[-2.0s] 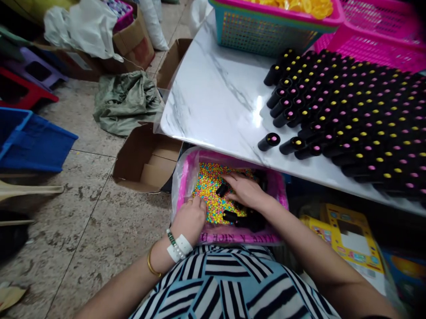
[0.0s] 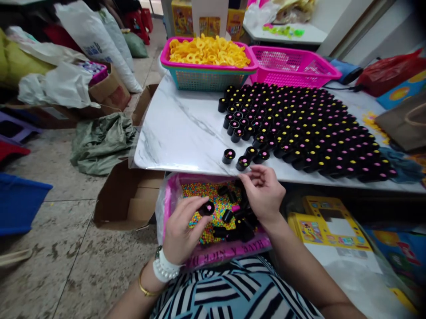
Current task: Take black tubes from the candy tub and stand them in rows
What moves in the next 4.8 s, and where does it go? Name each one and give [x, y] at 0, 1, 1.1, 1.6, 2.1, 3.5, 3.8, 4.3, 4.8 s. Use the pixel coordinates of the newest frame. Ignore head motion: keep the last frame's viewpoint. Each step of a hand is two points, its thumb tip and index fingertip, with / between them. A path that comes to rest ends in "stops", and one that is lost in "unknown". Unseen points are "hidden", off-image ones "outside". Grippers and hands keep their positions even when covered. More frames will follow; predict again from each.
black tube with pink dot: [243, 163] [243, 163] [243, 163] [243, 163] [251, 156] [250, 149] stops
black tube with pink dot: [207, 209] [212, 218] [214, 217] [272, 180] [262, 161] [259, 156] stops
black tube with pink dot: [229, 156] [229, 156] [229, 156] [229, 156] [240, 151] [240, 145] stops
black tube with yellow dot: hidden hidden hidden hidden hidden hidden [220, 233] [204, 210] [203, 213]
left hand: [207, 217]/[208, 202] [198, 225]/[198, 217] [200, 226]/[200, 217] [213, 187]/[206, 164] [245, 159]/[240, 137] [237, 213]/[236, 209] [223, 242]/[225, 233] [208, 211]/[204, 198] [206, 217]/[205, 209]
right hand: [243, 177]/[251, 170] [212, 224]/[205, 216] [215, 220]/[207, 213] [267, 187]/[271, 171] [268, 167]/[278, 161] [255, 206]/[250, 206] [238, 203]/[236, 203] [223, 201]/[229, 199] [230, 211]/[219, 206]

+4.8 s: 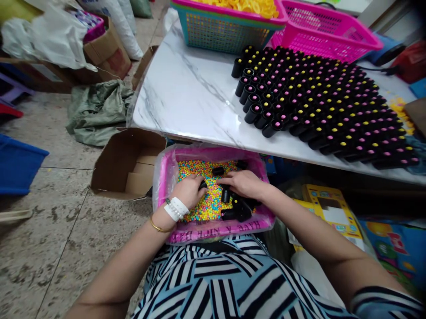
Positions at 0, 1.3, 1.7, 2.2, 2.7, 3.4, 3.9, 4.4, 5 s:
black tube with yellow dot: [202, 185] [203, 185] [204, 185] [204, 186] [205, 188] [206, 190] [205, 190] [210, 187] [223, 200]
black tube with pink dot: [226, 194] [224, 193] [226, 185] [232, 188] [238, 191] [250, 193] [246, 193] [291, 137] [282, 130]
left hand: [205, 189]/[204, 182] [204, 190]/[207, 182] [204, 190]/[207, 182] [202, 192]/[205, 185] [205, 193]/[207, 187] [204, 194]/[208, 189] [204, 194]/[209, 189] [208, 192]/[212, 186] [223, 195]/[222, 189]
right hand: [230, 186]/[219, 181] [228, 200]/[222, 188] [231, 191]/[224, 183] [216, 207]/[211, 205] [239, 198]/[234, 189] [249, 199]/[247, 188] [250, 199]/[247, 190] [291, 144]/[297, 138] [230, 203]/[216, 193]

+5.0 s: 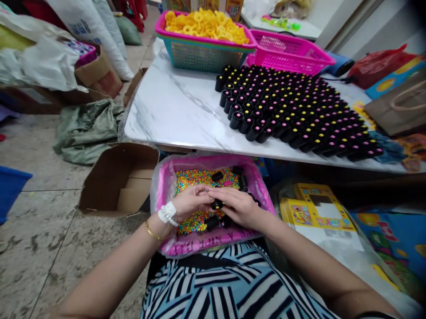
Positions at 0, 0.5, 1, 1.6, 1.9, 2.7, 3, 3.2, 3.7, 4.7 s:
black tube with yellow dot: [217, 204] [224, 198] [230, 193] [243, 188] [242, 187] [246, 184] [295, 147] [276, 138] stops
black tube with colored dot: hidden hidden hidden [218, 186] [217, 186] [218, 186] [216, 185] [217, 184] [233, 186] [218, 199]
left hand: [217, 198]/[215, 193] [207, 191]/[204, 190] [218, 189]/[213, 185] [219, 190]/[216, 185] [218, 191]/[217, 186] [219, 190]/[218, 186] [219, 188]/[220, 183] [220, 188]/[221, 182] [232, 191]/[232, 185] [212, 180]/[210, 176]
right hand: [224, 206]/[209, 196] [221, 201]/[221, 201] [235, 199]/[229, 189] [251, 191]/[242, 184] [251, 189]/[242, 182] [246, 193]/[246, 177] [290, 154]/[299, 145] [279, 145]/[286, 137] [236, 189]/[235, 179] [218, 202]/[212, 199]

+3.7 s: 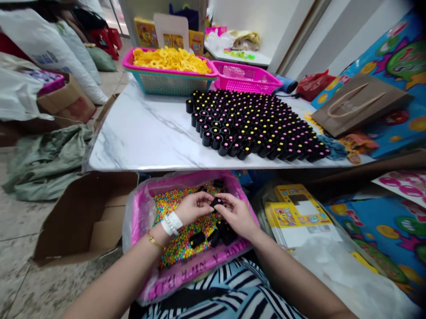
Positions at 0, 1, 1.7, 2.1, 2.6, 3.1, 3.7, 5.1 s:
black tube with colored dot: [216, 203] [203, 218] [236, 188] [251, 156] hidden hidden [251, 153] hidden
black tube with yellow dot: hidden hidden [194, 202] [196, 201] [199, 200] [196, 203] [194, 206] [193, 192]
left hand: [214, 209]/[214, 202] [195, 199]/[192, 195] [194, 205]/[198, 199] [204, 193]/[202, 191] [243, 160]/[231, 164] [243, 166]/[231, 173] [195, 210]/[193, 203] [210, 138]/[204, 124]
right hand: [217, 207]/[215, 196] [203, 222]/[196, 220] [236, 193]/[240, 180] [254, 158]/[262, 155] [251, 158]/[251, 161] [249, 154]/[250, 163] [205, 209]/[201, 202] [232, 125]/[233, 130]

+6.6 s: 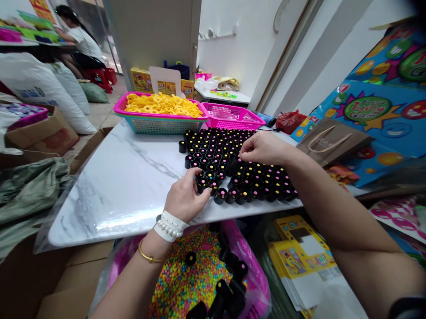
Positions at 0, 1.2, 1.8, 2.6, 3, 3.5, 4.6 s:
black tube with yellow dot: [190, 259] [190, 259] [190, 259] [190, 259] [190, 259] [190, 259] [185, 284]
left hand: [208, 188]/[203, 173] [208, 189]/[203, 173] [207, 190]/[202, 172] [211, 189]/[203, 180] [214, 190]/[211, 188] [207, 204]/[207, 205] [175, 293]/[172, 287]
right hand: [244, 157]/[242, 160] [235, 165]/[235, 167] [245, 170]/[244, 175] [223, 203]/[219, 192] [224, 207]/[220, 194] [223, 237]/[219, 238] [189, 296]/[182, 281]

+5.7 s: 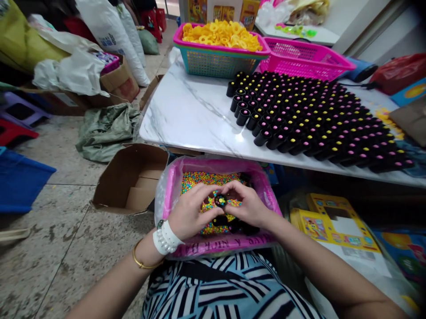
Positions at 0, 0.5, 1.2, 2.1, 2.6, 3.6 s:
black tube with yellow dot: [220, 201] [224, 125] [225, 120] [231, 120] stops
black tube with colored dot: hidden [244, 176] hidden [221, 192] [223, 191] [228, 195]
left hand: [221, 210]/[222, 192] [229, 132]/[222, 123] [233, 123]/[225, 122] [207, 182]/[205, 184] [206, 195]/[207, 197] [201, 191]/[202, 191]
right hand: [225, 206]/[223, 195] [247, 185]/[246, 184] [221, 186]/[220, 175] [223, 195]/[219, 192] [227, 192]/[223, 190] [240, 199]/[236, 193]

